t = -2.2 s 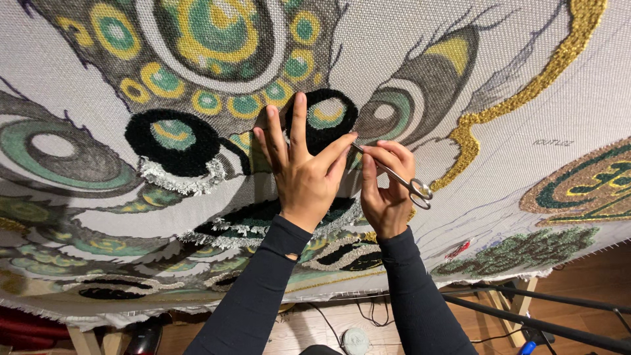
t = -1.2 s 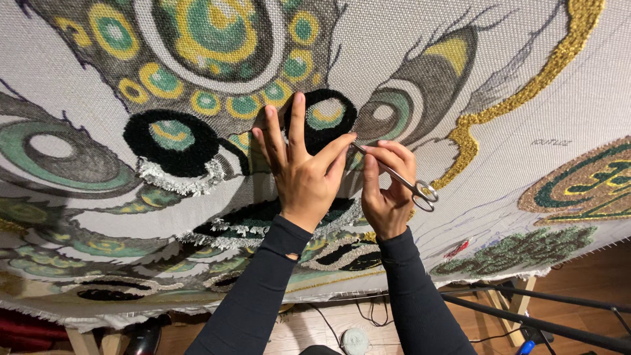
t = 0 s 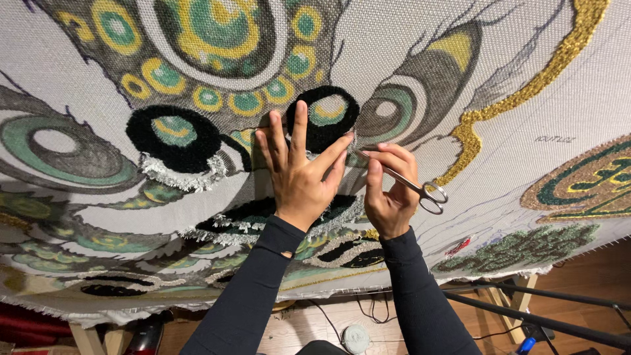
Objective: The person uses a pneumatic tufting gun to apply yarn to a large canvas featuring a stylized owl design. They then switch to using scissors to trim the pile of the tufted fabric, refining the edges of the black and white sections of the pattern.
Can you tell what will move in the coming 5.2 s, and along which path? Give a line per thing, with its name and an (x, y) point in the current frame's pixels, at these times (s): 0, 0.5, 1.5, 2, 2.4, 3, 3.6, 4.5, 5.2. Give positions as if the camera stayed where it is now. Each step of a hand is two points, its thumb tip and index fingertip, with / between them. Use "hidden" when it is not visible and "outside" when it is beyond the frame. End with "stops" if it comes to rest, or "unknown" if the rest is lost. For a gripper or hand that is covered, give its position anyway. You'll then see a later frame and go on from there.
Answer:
small metal scissors: (402, 179) (406, 179) (392, 173) (398, 174) (393, 169) (395, 170) (392, 170) (393, 176) (398, 179)

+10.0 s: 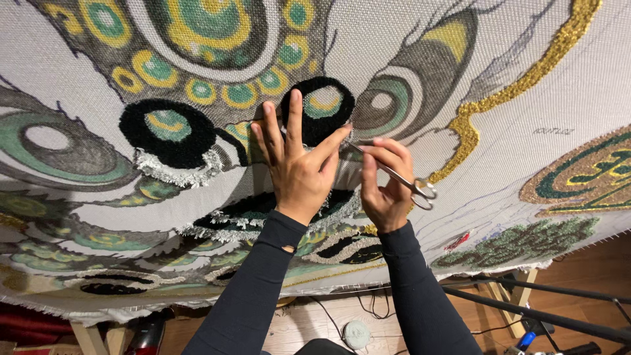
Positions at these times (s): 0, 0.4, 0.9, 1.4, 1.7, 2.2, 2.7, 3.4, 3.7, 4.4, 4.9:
small metal scissors: (395, 175) (388, 169) (387, 171) (389, 172) (381, 168) (393, 176) (380, 170) (392, 177) (386, 170) (391, 174) (383, 170)

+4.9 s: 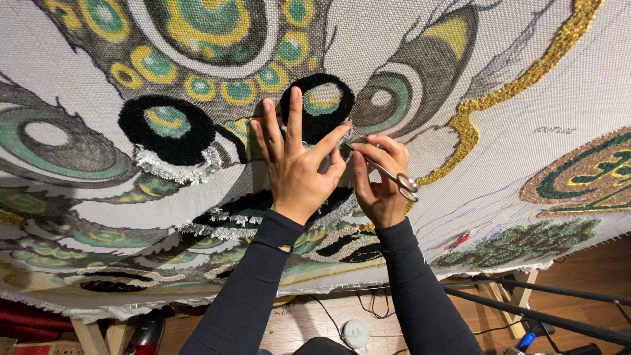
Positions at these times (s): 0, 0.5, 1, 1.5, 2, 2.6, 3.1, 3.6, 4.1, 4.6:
small metal scissors: (385, 171) (385, 170) (389, 170) (391, 171) (393, 173) (389, 171) (397, 172) (406, 166) (397, 160) (401, 162)
right hand: (358, 155)/(359, 146) (359, 154)/(359, 146) (361, 153)/(360, 147) (362, 154)/(362, 147) (365, 155)/(365, 148) (361, 155)/(361, 147) (366, 155)/(365, 149) (373, 149)/(372, 146) stops

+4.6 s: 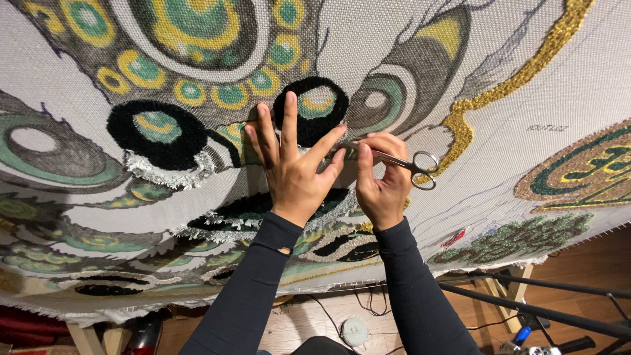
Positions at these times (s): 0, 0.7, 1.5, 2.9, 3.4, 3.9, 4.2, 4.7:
small metal scissors: (394, 160) (390, 169) (331, 203) (282, 274) (274, 254) (284, 263) (333, 250) (480, 180)
left hand: (341, 151)/(342, 128) (332, 168)/(321, 123) (327, 216)/(334, 193) (291, 264)/(302, 276) (280, 263)/(289, 262) (283, 279)/(294, 269) (333, 281)/(345, 268) (360, 218)/(369, 189)
right hand: (363, 148)/(364, 144) (368, 165)/(355, 150) (342, 228)/(332, 203) unknown

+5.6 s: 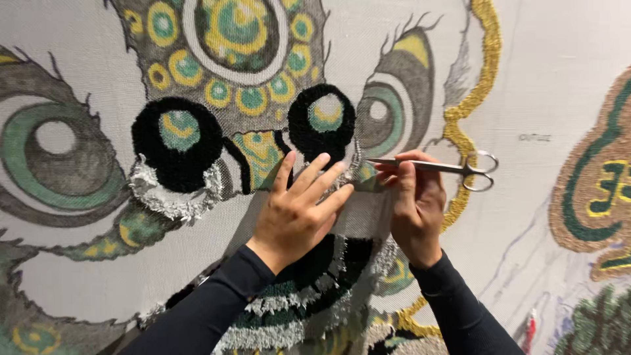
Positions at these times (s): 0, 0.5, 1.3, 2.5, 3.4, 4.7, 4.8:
small metal scissors: (434, 167) (420, 183) (402, 191) (387, 191) (401, 192) (396, 191) (404, 194)
left hand: (333, 207)/(348, 184) (342, 197)/(346, 166) (344, 198)/(344, 167) (342, 199)/(341, 172) (342, 201)/(341, 173) (344, 202)/(344, 175) (344, 202)/(345, 177)
right hand: (406, 167)/(397, 160) (390, 181)/(388, 172) (376, 186)/(375, 177) (364, 186)/(364, 178) (374, 185)/(374, 177) stops

